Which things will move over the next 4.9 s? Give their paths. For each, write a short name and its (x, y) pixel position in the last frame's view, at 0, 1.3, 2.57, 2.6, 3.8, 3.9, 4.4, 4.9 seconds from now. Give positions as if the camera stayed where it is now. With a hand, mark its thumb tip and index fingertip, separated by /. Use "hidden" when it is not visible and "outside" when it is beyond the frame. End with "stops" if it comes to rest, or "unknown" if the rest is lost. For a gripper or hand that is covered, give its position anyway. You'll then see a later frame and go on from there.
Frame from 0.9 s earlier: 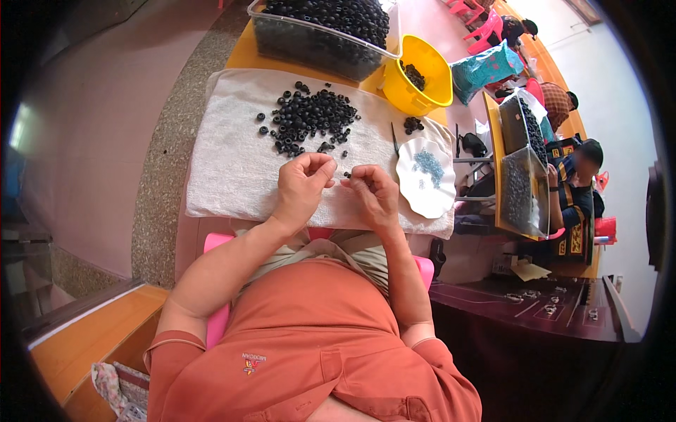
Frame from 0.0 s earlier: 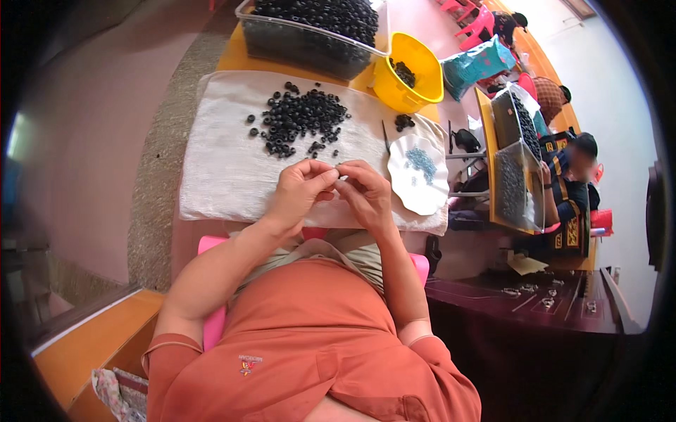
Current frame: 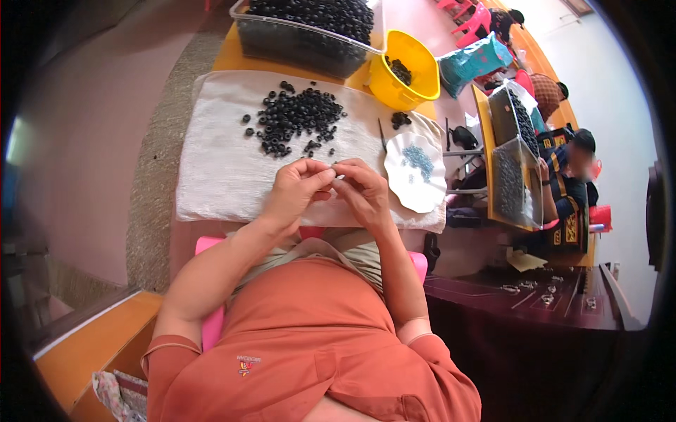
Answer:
small black plastic cap: (338, 176) (340, 185) (347, 196) (349, 197) hidden hidden hidden hidden
tiny translucent blue bead: hidden hidden (413, 176) (413, 176) (413, 182) (413, 181) (413, 181) (427, 175)
left hand: (329, 172)/(330, 171) (335, 181)/(335, 178) (344, 191)/(347, 190) (345, 192)/(348, 192) (412, 181)/(408, 184) (411, 180)/(406, 183) (409, 185)/(405, 186) (407, 183)/(401, 178)
right hand: (335, 184)/(335, 168) (413, 183)/(414, 182) (413, 180)/(411, 176) (413, 180)/(411, 176) (415, 186)/(413, 179) (415, 185)/(414, 179) (417, 183)/(415, 175) (433, 177)/(426, 173)

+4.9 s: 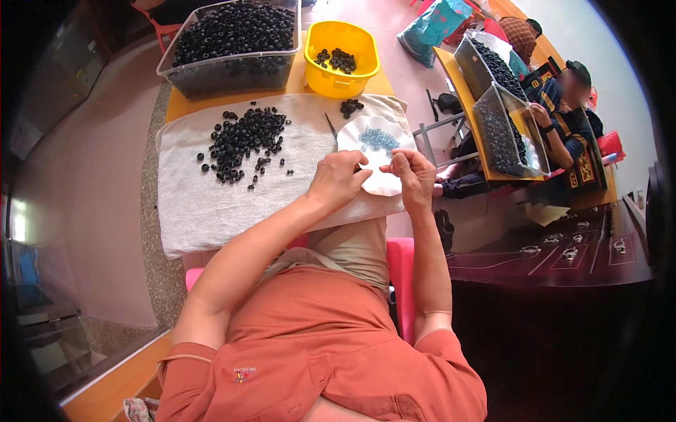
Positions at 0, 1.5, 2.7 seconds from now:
left hand: (369, 170)/(364, 166) (337, 188)/(343, 191) (333, 202)/(336, 196)
right hand: (396, 155)/(390, 152) (349, 189)/(345, 185) (343, 197)/(345, 199)

